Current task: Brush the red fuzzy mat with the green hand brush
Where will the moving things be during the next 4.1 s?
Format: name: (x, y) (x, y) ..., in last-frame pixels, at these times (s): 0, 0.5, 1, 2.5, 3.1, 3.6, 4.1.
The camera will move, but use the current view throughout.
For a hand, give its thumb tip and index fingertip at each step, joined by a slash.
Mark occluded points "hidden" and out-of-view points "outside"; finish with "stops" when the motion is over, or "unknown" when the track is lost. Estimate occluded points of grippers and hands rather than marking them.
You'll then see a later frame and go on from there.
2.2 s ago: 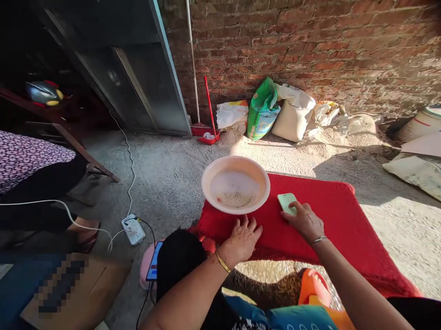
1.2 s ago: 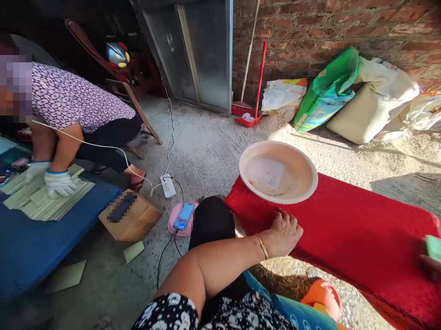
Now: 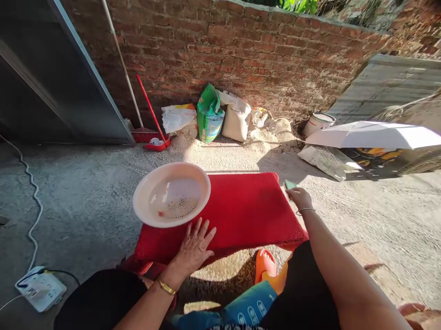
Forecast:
green hand brush: (290, 187) (213, 181) (279, 178) (254, 190) (267, 189) (236, 205) (236, 262)
left hand: (210, 251)/(215, 230) (213, 255)/(219, 230) (212, 252)/(220, 229) (210, 249)/(217, 228) (217, 255)/(219, 229) (217, 252)/(220, 231) (234, 281)/(234, 255)
right hand: (286, 191)/(289, 191) (212, 188)/(214, 181) (273, 181)/(279, 180) (254, 197)/(256, 191) (265, 195)/(270, 192) (237, 216)/(238, 208) (241, 272)/(240, 263)

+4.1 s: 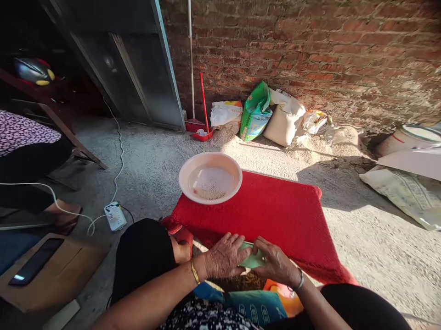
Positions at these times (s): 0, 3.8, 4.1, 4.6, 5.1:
green hand brush: (252, 256) (220, 216) (214, 212) (216, 215) (216, 215)
left hand: (245, 270)/(250, 248) (212, 226)/(221, 213) (204, 220)/(213, 210) (207, 225)/(215, 214) (211, 225)/(216, 210)
right hand: (254, 266)/(255, 258) (322, 234)/(325, 241) unknown

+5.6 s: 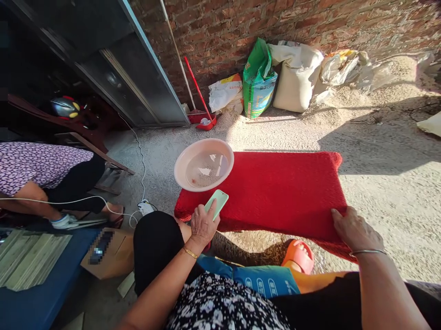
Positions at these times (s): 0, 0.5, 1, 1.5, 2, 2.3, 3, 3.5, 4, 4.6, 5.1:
green hand brush: (216, 204) (238, 206) (255, 211) (267, 215) (275, 212) (241, 195) (268, 208) (239, 203) (238, 189) (243, 201) (236, 194)
left hand: (217, 214)/(216, 200) (239, 217)/(238, 201) (255, 224)/(255, 206) (267, 227)/(267, 209) (275, 225)/(275, 206) (247, 203)/(243, 189) (270, 221)/(269, 204) (243, 214)/(239, 198) (244, 197)/(238, 184) (249, 213)/(244, 197) (244, 204)/(237, 189)

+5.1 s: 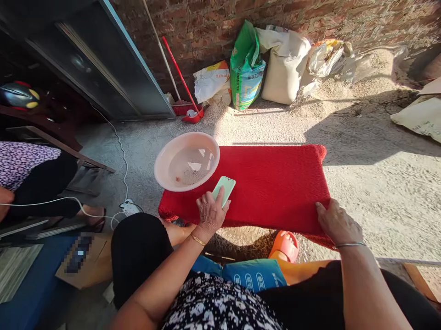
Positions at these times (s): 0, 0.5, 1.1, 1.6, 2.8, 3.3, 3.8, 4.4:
green hand brush: (223, 192) (227, 181) (231, 177) (236, 177) (226, 179) (246, 181) (263, 183) (261, 180)
left hand: (231, 202)/(224, 186) (236, 193)/(229, 179) (240, 187)/(233, 173) (243, 189)/(236, 175) (235, 191)/(229, 178) (250, 194)/(246, 179) (263, 195)/(261, 180) (262, 192)/(260, 178)

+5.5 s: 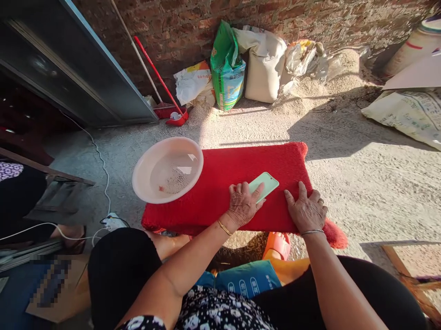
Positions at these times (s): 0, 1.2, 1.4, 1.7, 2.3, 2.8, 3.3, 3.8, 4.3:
green hand brush: (262, 187) (255, 202) (242, 204) (223, 207) (201, 209) stops
left hand: (260, 198)/(259, 181) (257, 213)/(255, 198) (237, 202)/(247, 206) (216, 199)/(226, 210) (198, 211)/(204, 208) (197, 213)/(204, 206) (198, 216)/(206, 205) (198, 216)/(205, 205) (197, 206)/(205, 209)
right hand: (287, 191)/(302, 183) (287, 191)/(301, 182) (287, 191)/(301, 183) (286, 191)/(302, 183) (287, 188)/(304, 183) (246, 193)/(254, 180) (233, 197)/(237, 182) (230, 194)/(234, 181) (209, 214)/(210, 198)

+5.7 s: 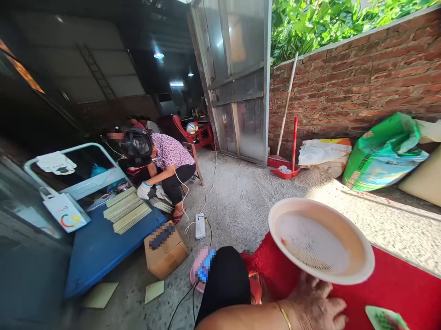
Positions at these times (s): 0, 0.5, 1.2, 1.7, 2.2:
green hand brush: hidden hidden outside (401, 327) (371, 288)

